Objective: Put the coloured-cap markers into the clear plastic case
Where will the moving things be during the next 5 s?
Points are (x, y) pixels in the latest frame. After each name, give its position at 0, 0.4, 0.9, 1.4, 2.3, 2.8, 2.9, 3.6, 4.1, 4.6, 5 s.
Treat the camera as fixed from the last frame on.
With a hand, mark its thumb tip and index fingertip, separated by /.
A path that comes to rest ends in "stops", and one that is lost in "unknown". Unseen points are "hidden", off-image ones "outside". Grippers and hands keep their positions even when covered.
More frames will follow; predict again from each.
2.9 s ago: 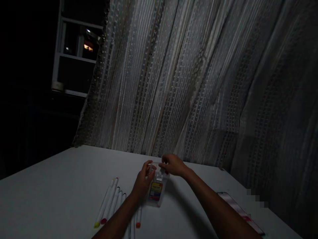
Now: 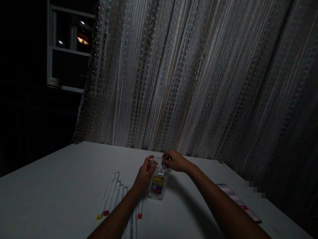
white marker with pink cap: hidden (164, 172) hidden hidden (162, 165) (160, 165) (160, 165) (160, 170) (160, 171) (161, 167) (164, 167)
white marker with green cap: hidden hidden hidden hidden (155, 163) (155, 163) (155, 163) (155, 163) (155, 163) (155, 163) (158, 170)
white marker with dark blue cap: hidden hidden hidden hidden (165, 162) (162, 163) (162, 163) (160, 162) (156, 162) stops
right hand: (164, 161)/(164, 164) (163, 158)/(161, 161) (161, 164)/(160, 161) (162, 160)/(159, 162) (164, 165)/(161, 159) (164, 164)/(163, 157) (163, 164)/(163, 158) (165, 168)/(165, 162) (162, 162)/(161, 154) (162, 159)/(163, 159) (164, 166)/(163, 158)

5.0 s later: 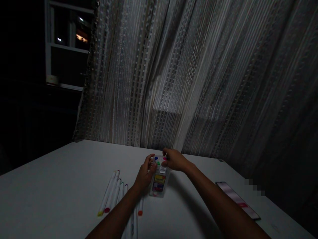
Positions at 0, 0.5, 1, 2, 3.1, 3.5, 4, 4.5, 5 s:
right hand: (163, 164)/(163, 156) (164, 163)/(163, 158) (162, 159)/(164, 156) (164, 158)/(162, 157) (162, 161)/(162, 162) (164, 160)/(162, 158) (165, 157)/(163, 155) (167, 159)/(164, 156) (167, 160)/(165, 157)

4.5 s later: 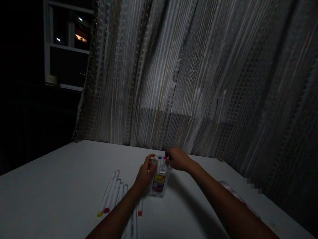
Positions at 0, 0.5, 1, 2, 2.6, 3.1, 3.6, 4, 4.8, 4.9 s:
white marker with pink cap: (163, 164) (159, 168) (159, 168) (164, 164) hidden hidden (164, 166) (163, 167) (162, 169) (162, 171)
right hand: (168, 160)/(165, 157) (168, 161)/(165, 158) (168, 161)/(166, 158) (166, 160)/(164, 158) (165, 160)/(160, 159) (163, 162)/(154, 156) (164, 161)/(161, 158) (158, 162)/(154, 160) (159, 158)/(161, 159) (159, 161)/(161, 159)

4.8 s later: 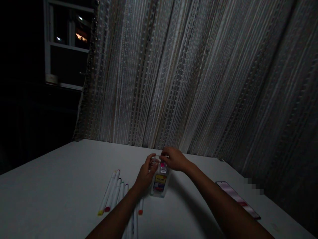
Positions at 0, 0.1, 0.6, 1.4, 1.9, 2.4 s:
white marker with orange cap: (141, 200) (141, 200) (141, 200) (141, 200) (146, 194) (147, 194)
right hand: (160, 157)/(161, 158) (159, 161)/(161, 159) (164, 155)/(163, 158) (144, 216)/(143, 210) (153, 211)/(147, 201) (137, 226)/(137, 214)

